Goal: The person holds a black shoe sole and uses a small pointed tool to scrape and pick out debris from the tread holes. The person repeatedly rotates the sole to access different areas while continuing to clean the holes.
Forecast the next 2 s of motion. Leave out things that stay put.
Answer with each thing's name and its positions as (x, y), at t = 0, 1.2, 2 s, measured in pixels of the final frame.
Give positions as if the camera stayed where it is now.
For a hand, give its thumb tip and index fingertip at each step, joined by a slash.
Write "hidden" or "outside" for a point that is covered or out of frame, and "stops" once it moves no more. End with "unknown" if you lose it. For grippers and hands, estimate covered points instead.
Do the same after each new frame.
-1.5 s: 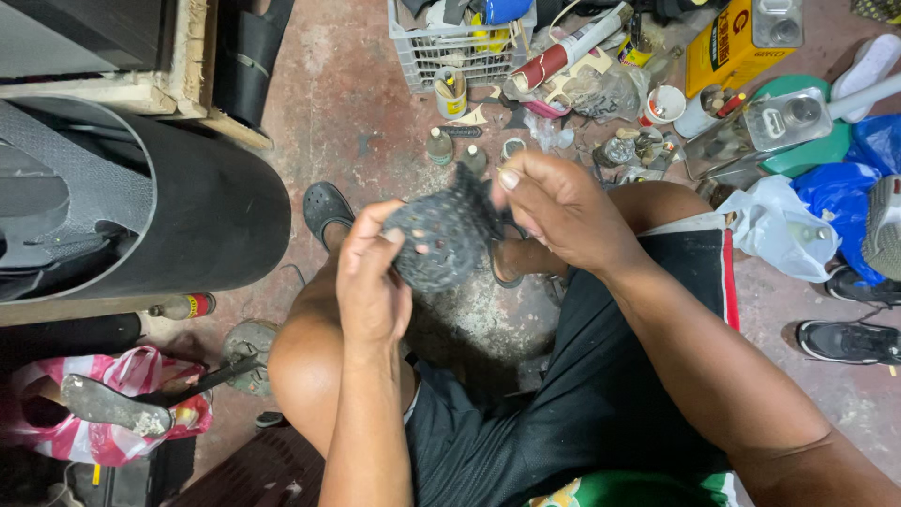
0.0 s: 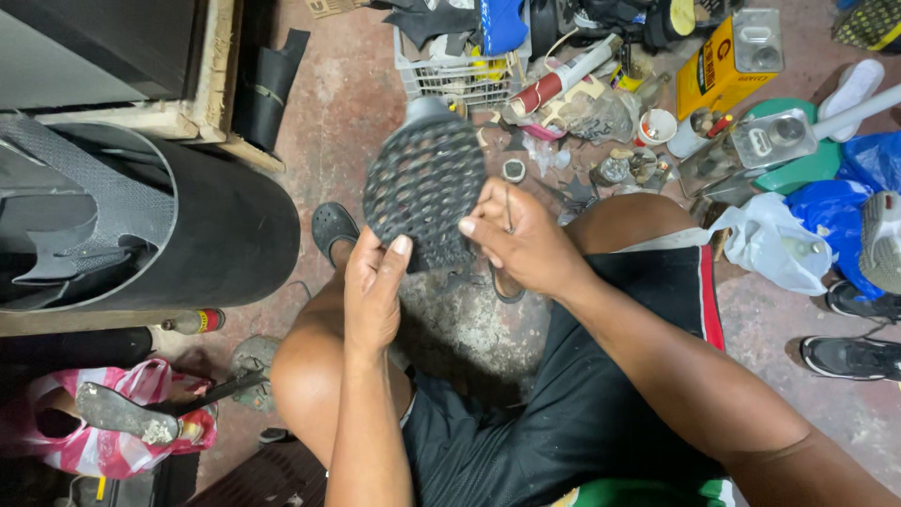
black perforated shoe sole: (425, 190) (432, 205) (435, 235)
left hand: (402, 242)/(410, 212) (420, 243)/(411, 216) (439, 235)/(437, 224)

